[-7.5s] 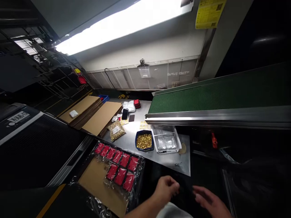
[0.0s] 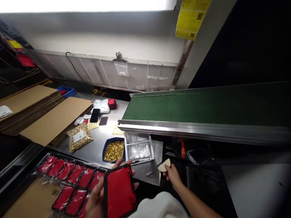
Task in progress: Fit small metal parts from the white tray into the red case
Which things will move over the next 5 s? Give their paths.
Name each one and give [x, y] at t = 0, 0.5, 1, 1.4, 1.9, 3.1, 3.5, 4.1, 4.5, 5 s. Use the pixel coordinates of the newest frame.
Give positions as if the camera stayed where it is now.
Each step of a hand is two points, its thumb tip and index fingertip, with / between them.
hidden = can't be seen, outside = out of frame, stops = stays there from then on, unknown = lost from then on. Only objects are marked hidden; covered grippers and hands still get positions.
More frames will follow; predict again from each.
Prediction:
red case with black trim: [120, 191] [137, 187] [130, 192] [122, 196] [115, 210] [120, 181] [122, 184] [125, 190] [127, 195] [126, 195]
flat beige pad: [164, 165] [154, 181] [141, 186] [154, 172] [158, 155] [155, 151] stops
left hand: [111, 176]/[117, 163] [127, 165]/[136, 160] [123, 168]/[132, 166] [112, 169]/[126, 164] [103, 181]/[121, 174] [112, 182]/[107, 167] unknown
right hand: [165, 163]/[165, 166] [149, 191]/[149, 185] [141, 196]/[140, 190] [148, 174]/[149, 170] [155, 154]/[157, 156] [148, 162]/[150, 161] [148, 156]/[149, 153] [146, 161]/[146, 165] [135, 197]/[132, 188] [134, 201]/[136, 175]

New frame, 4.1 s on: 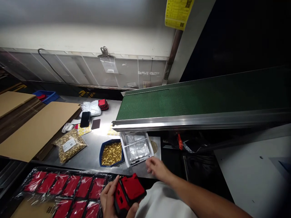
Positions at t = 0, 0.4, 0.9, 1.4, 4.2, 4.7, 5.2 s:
red case with black trim: [130, 193] [133, 198] [132, 199] [135, 205] hidden outside outside
small metal clippers: hidden hidden hidden hidden [143, 206] [141, 216] [143, 217]
left hand: [138, 197]/[119, 176] [118, 180]/[125, 171] outside/[128, 171] outside/[128, 178] unknown
right hand: [147, 159]/[147, 162] [142, 198]/[136, 189] [141, 204]/[140, 176] outside/[140, 185] [154, 202]/[153, 187] [155, 217]/[151, 195] [155, 217]/[149, 199]

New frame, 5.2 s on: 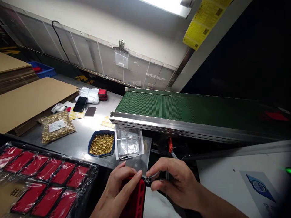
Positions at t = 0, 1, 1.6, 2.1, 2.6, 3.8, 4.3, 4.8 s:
red case with black trim: [136, 200] [139, 200] [124, 204] [115, 207] [120, 204] [127, 209] [128, 206] [135, 183]
small metal clippers: [153, 178] [154, 177] [143, 166] [146, 169] [124, 183] [122, 185] [136, 182] [143, 159]
left hand: [133, 212]/[141, 172] outside/[145, 174] unknown
right hand: [152, 192]/[149, 176] [157, 185]/[156, 173] [143, 170]/[143, 166] [146, 170]/[146, 168] [125, 190]/[123, 187] [125, 188]/[119, 182] [135, 192]/[132, 180] [147, 157]/[143, 168]

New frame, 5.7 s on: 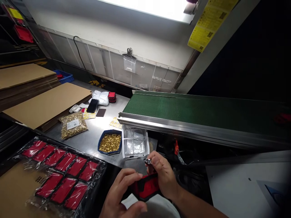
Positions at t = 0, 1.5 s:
red case with black trim: [146, 187] [145, 179]
small metal clippers: [148, 161] [149, 154]
left hand: [144, 207]/[140, 176] [139, 189]/[139, 167]
right hand: [153, 158]/[148, 167] [152, 148]/[146, 160]

